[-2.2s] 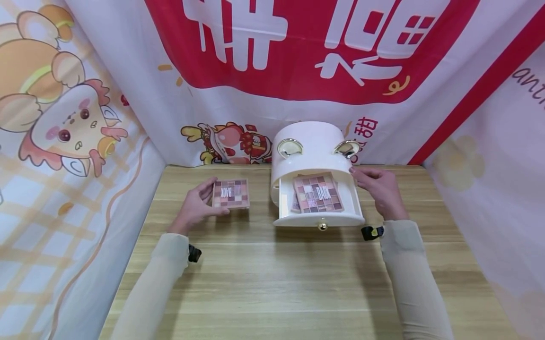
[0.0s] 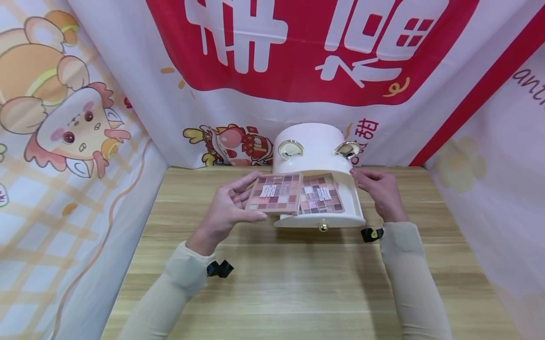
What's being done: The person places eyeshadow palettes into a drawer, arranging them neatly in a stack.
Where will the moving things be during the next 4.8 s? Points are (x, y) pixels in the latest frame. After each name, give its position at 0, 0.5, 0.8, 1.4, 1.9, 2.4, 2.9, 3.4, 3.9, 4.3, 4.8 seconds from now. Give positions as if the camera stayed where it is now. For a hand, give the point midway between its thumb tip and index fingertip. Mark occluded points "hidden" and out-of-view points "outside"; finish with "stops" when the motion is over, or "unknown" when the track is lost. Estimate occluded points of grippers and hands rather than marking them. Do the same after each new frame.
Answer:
pink eyeshadow palette: (275, 193) (294, 193) (302, 194) (316, 194) stops
left hand: (257, 192) (276, 193) (287, 194) (300, 194) (304, 191) (307, 190) (306, 190) (303, 194) (295, 189) (300, 198) (306, 218)

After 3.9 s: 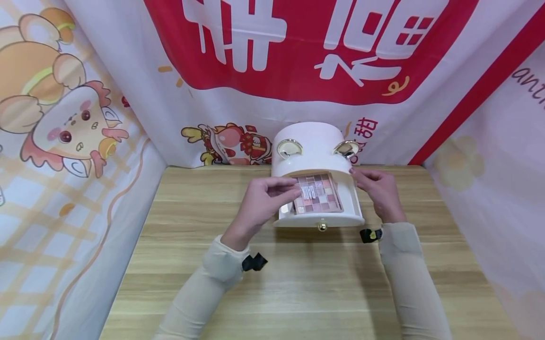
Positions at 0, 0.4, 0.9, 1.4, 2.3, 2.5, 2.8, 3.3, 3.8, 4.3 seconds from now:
pink eyeshadow palette: (315, 194) (315, 194) (315, 194) (315, 194) (315, 194) (315, 194) (314, 192) (314, 186) (314, 180) (314, 175)
white drawer with gold knob: (318, 203) (318, 203) (318, 203) (318, 203) (318, 203) (318, 203) (318, 201) (317, 196) (316, 188) (315, 182)
left hand: (294, 188) (299, 198) (305, 218) (310, 230) (319, 229) (318, 229) (319, 226) (317, 217) (316, 205) (316, 196)

